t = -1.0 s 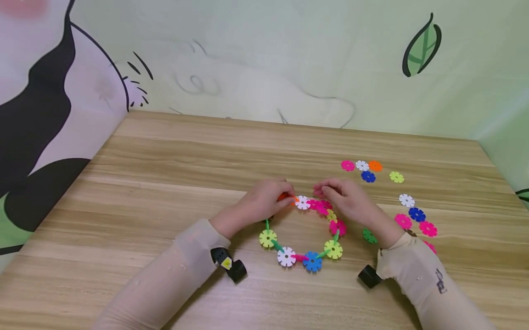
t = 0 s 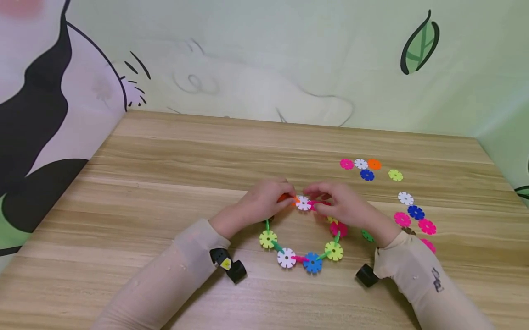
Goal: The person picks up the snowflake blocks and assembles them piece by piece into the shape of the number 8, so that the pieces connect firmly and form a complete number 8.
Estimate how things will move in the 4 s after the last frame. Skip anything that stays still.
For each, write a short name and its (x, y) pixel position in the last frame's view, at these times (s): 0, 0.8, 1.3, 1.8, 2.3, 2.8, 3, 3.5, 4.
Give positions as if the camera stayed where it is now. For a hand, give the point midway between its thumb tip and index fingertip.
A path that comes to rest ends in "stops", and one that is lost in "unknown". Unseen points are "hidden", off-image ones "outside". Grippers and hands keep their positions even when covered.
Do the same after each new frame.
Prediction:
multicolored ring of snowflake blocks: (303, 233) (304, 235) (304, 235) (300, 232) (303, 234) (302, 236) (300, 236) (299, 237) (296, 223)
right hand: (303, 196) (292, 201) (293, 202) (301, 200) (301, 200) (298, 201) (297, 201) (296, 199) (299, 191)

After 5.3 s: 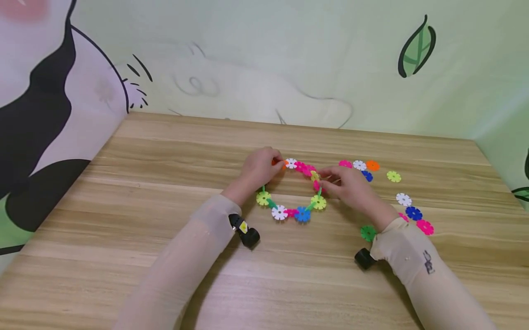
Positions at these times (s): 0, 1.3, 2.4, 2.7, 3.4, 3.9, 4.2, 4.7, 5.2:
multicolored ring of snowflake blocks: (291, 191) (291, 188) (289, 191) (290, 193) (303, 193) stops
left hand: (279, 165) (284, 204) (306, 212) (308, 214) (307, 217) (308, 213) (304, 207) (299, 215) (298, 209)
right hand: (311, 178) (315, 192) (309, 202) (308, 206) (307, 212) stops

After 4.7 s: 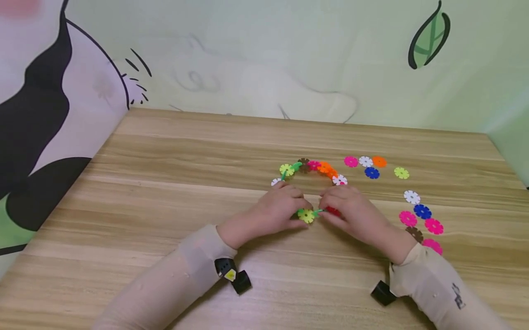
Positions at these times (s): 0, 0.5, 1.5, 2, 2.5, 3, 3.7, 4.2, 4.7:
multicolored ring of snowflake blocks: (308, 191) (308, 188) (308, 191) (307, 191) (305, 193) (306, 192) (302, 186) (302, 186) (297, 185)
right hand: (313, 210) (314, 209) (311, 212) (310, 213) (309, 215) (310, 208) (341, 177) (365, 173) (359, 172)

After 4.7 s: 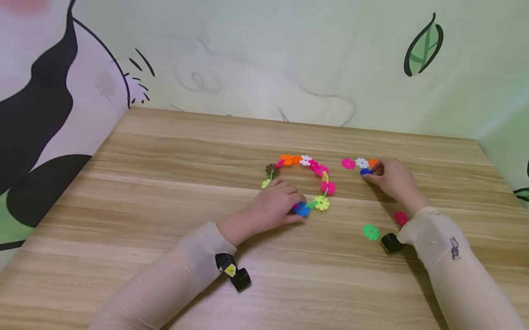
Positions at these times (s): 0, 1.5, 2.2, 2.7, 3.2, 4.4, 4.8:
dark blue snowflake block: (366, 172) (333, 204) (327, 206) (326, 206) stops
pink snowflake block: (402, 218) (402, 218) (402, 218) (402, 218) (402, 218) (372, 201) (346, 205)
left hand: (299, 208) (309, 201) (312, 204) stops
right hand: (357, 174) (326, 203) (320, 205) (318, 206) (332, 202) (359, 196) (336, 198)

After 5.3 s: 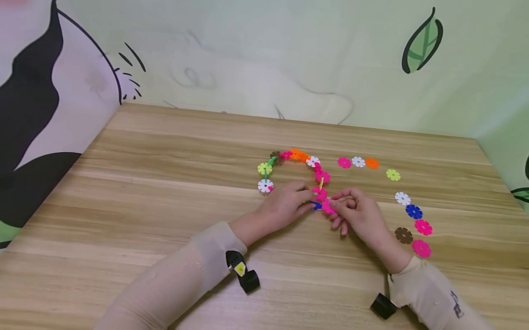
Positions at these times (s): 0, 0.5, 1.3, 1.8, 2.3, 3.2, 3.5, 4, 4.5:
white snowflake block: (403, 198) (403, 198) (403, 198) (403, 198) (403, 198) (402, 197) (403, 197) (403, 188) (342, 214)
left hand: (310, 201) (309, 202) (310, 203) (309, 203) (309, 203) (317, 206) (318, 206) (322, 209) (318, 205)
right hand: (323, 198) (320, 201) (320, 196) (317, 210) (315, 209) (387, 195) (390, 196) (389, 187) (336, 211)

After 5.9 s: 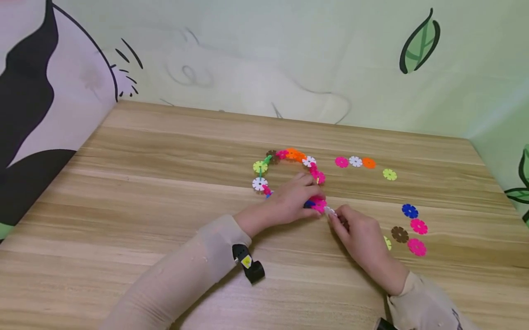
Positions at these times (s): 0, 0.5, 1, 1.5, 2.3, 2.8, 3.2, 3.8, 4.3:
multicolored ring of snowflake blocks: (288, 180) (288, 180) (284, 178) (285, 179) (267, 181) (265, 181) (265, 181) (261, 181) (244, 187)
dark blue snowflake block: (309, 204) (310, 204) (307, 202) hidden hidden hidden hidden hidden (281, 194)
pink snowflake block: (319, 205) (319, 206) (316, 203) (321, 206) (313, 194) hidden hidden hidden (305, 191)
white snowflake block: (331, 212) (328, 210) (325, 210) (330, 210) (321, 194) (321, 196) (319, 197) stops
green snowflake block: hidden hidden hidden (360, 233) (339, 205) (333, 200) (328, 202) (325, 201) (327, 198)
left hand: (315, 203) (315, 204) (312, 201) (322, 204) (311, 189) (311, 191) (311, 194) (310, 191) (292, 174)
right hand: (323, 214) (321, 212) (325, 211) (350, 227) (330, 198) (326, 193) (322, 194) (319, 194) (318, 197)

